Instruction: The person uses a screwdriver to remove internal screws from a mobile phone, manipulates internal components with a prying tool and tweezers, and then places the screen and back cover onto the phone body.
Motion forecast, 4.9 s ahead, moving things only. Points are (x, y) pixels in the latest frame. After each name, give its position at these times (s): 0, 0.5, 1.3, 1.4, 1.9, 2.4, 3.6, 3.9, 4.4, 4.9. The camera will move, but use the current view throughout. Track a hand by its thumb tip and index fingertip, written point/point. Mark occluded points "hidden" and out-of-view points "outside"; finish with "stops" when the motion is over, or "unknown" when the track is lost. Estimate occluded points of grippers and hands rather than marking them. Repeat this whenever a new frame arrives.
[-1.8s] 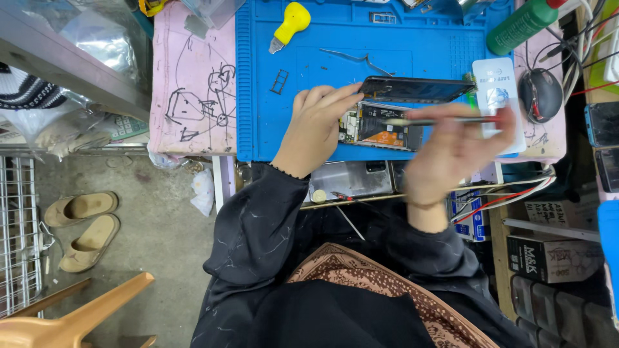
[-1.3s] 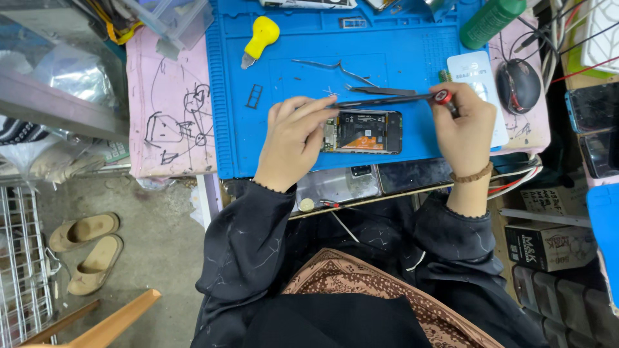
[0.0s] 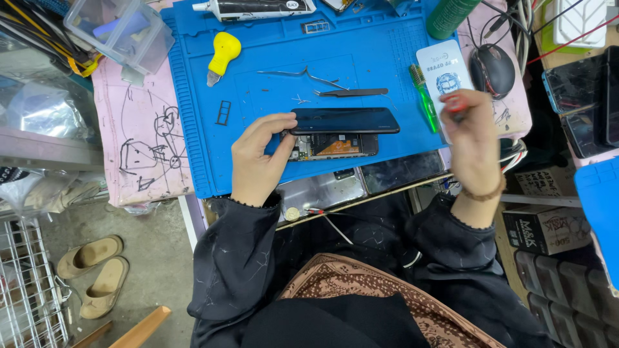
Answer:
red-capped precision screwdriver: (455, 106) (520, 101) (391, 63) (388, 66) (384, 66) (460, 79) (354, 126) (348, 118) (334, 116) (333, 117)
black phone back cover: (344, 121) (346, 122) (345, 124) (345, 124) (345, 122) (342, 121) (347, 103) (348, 98) stops
left hand: (290, 136)/(290, 122) (293, 140)/(293, 126) (296, 144)/(298, 130) (295, 143)/(298, 129) (297, 141)/(297, 126) (293, 131)/(290, 120) (282, 112)/(297, 101) (282, 112)/(300, 100) (277, 124)/(303, 99) (276, 124)/(303, 100)
right hand: (447, 122)/(449, 101) (507, 90)/(534, 98) (404, 60)/(408, 57) (399, 61)/(403, 57) (395, 61)/(399, 58) (487, 77)/(483, 80) (367, 120)/(367, 113) (360, 112)/(363, 106) (346, 111)/(349, 111) (343, 111)/(348, 110)

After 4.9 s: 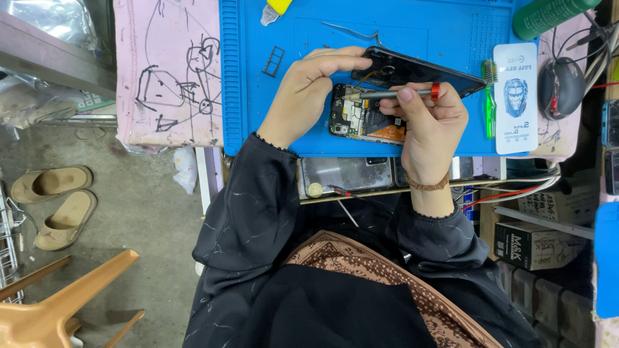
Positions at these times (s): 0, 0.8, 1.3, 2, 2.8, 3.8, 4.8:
red-capped precision screwdriver: (391, 94) (398, 97) (389, 70) (392, 81) (391, 84) (358, 70) (356, 64)
black phone back cover: (420, 72) (420, 71) (404, 67) (412, 62) (412, 62) (454, 74) (440, 72)
left hand: (323, 84)/(365, 64) (325, 82)/(365, 62) (321, 86)/(366, 60) (320, 83)/(367, 59) (321, 83)/(366, 59) (320, 82)/(365, 55) (323, 75)/(361, 46)
right hand: (407, 89)/(410, 90) (407, 97)/(412, 83) (398, 67)/(407, 55) (407, 71)/(415, 73) (406, 72)/(415, 76) (352, 77)/(368, 46) (355, 89)/(374, 53)

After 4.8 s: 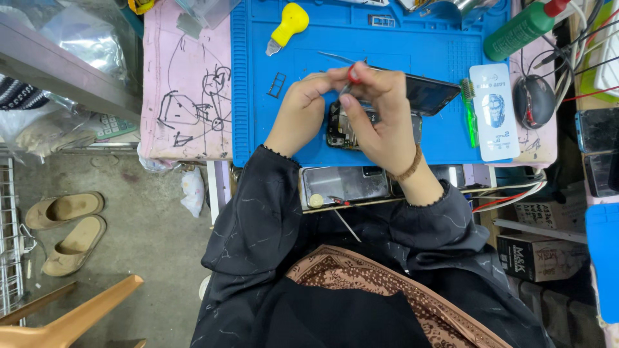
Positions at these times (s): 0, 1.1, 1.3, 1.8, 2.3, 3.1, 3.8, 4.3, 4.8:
red-capped precision screwdriver: (347, 87) (351, 93) (343, 101) (345, 104) (360, 114) (522, 68) (449, 74) (445, 97) (445, 97)
black phone back cover: (418, 93) (416, 95) (407, 93) (408, 94) (404, 95) (397, 102) (395, 100) (391, 107) (385, 116)
phone body with screen: (348, 128) (348, 128) (348, 128) (348, 128) (348, 128) (348, 128) (348, 128) (348, 128) (382, 139)
left hand: (320, 100)/(351, 75) (317, 100)/(345, 84) (319, 97)/(345, 88) (325, 94)/(348, 86) (327, 93)/(348, 84) (338, 102)/(345, 97) (340, 96)/(337, 93) (297, 58)/(301, 51) (326, 78)/(325, 70)
right hand: (347, 107)/(361, 77) (343, 111)/(364, 78) (336, 108)/(351, 88) (333, 107)/(350, 92) (333, 93)/(353, 85) (514, 58)/(567, 38) (448, 73)/(450, 58) (415, 115)/(420, 107) (414, 129)/(416, 119)

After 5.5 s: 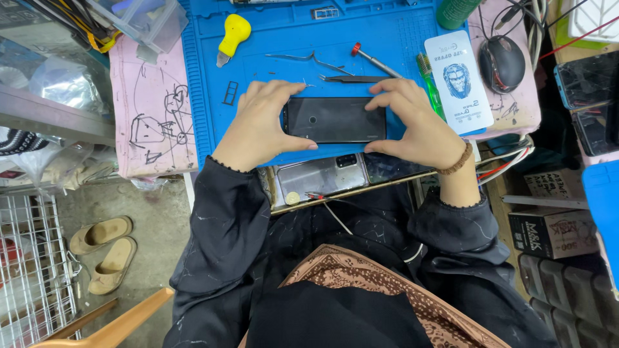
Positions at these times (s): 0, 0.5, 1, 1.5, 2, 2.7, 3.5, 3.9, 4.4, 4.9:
black phone back cover: (336, 120) (339, 123) (339, 131) hidden hidden hidden hidden hidden (308, 111) (293, 108)
phone body with screen: (336, 138) (339, 142) (339, 116) (317, 114) (285, 126) (299, 127) (289, 123) (282, 122) (280, 126) (269, 127)
left hand: (313, 151)/(304, 87) (312, 153)/(313, 100) (311, 150)/(311, 105) (291, 154)/(268, 98) (238, 124)/(286, 88) (264, 126)/(303, 91) (265, 122)/(255, 114) (265, 120)/(259, 108) (251, 119)/(263, 105) (239, 116)/(249, 119)
right hand: (369, 152)/(370, 109) (362, 154)/(358, 98) (355, 133)/(354, 114) (357, 136)/(359, 128) (310, 172)/(316, 132) (309, 174)/(316, 110) (322, 123)/(313, 103) (314, 124)/(322, 108) (365, 89)/(364, 76) (359, 97)/(358, 83)

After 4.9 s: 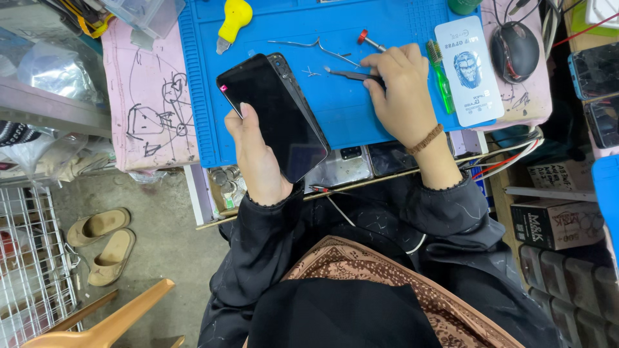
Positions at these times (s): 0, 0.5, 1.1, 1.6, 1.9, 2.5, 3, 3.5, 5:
black phone back cover: (298, 97) (287, 93) (308, 108) (310, 128) (313, 129) (316, 129) (319, 133) (322, 127) (315, 127)
phone body with screen: (273, 117) (259, 112) (268, 114) (264, 115) (271, 113) (274, 114) (278, 118) (278, 118) (273, 119)
black tweezers: (358, 76) (346, 83) stops
left hand: (242, 106)/(252, 109) (226, 98)/(236, 100) (242, 89)/(254, 75) (232, 75)/(271, 67) (241, 74)/(275, 63) (249, 79)/(278, 65) (257, 83)/(283, 76) (250, 83)/(274, 74) (250, 87)/(268, 79)
right hand: (366, 84)/(365, 69) (350, 47)/(355, 47) (354, 74)/(348, 70) (341, 107)/(327, 105) (343, 113)/(333, 111) (346, 121)/(338, 118) (346, 123)/(339, 122) (348, 116)/(340, 109) (350, 103)/(333, 106)

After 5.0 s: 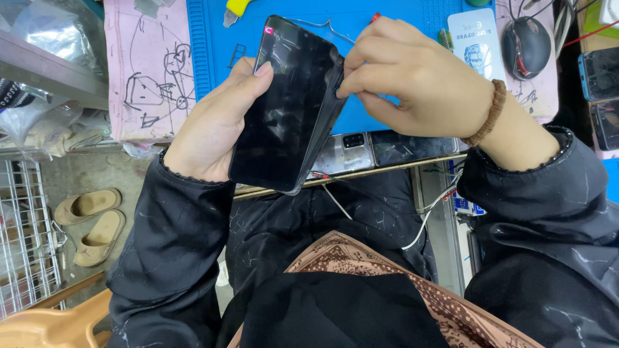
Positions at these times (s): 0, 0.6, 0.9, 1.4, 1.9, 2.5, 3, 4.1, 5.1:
black phone back cover: (326, 116) (321, 107) (316, 119) (315, 105) (280, 94) (270, 91) (302, 93) (306, 113) (307, 114)
phone body with screen: (284, 104) (274, 101) (279, 101) (273, 100) (234, 87) (219, 88) (259, 91) (270, 98) (270, 99)
left hand: (264, 69)/(282, 63) (255, 63)/(268, 68) (258, 69)/(275, 61) (251, 65)/(264, 65) (201, 49)/(225, 46) (185, 49)/(211, 45) (235, 60)/(249, 65) (247, 60)/(258, 70) (246, 60)/(261, 66)
right hand: (363, 95)/(346, 95) (357, 74)/(357, 66) (328, 95)/(338, 88) (356, 46)/(361, 49) (361, 55)/(351, 43) (290, 37)/(297, 34) (326, 88)/(323, 86) (324, 108)/(316, 105) (338, 97)/(325, 97)

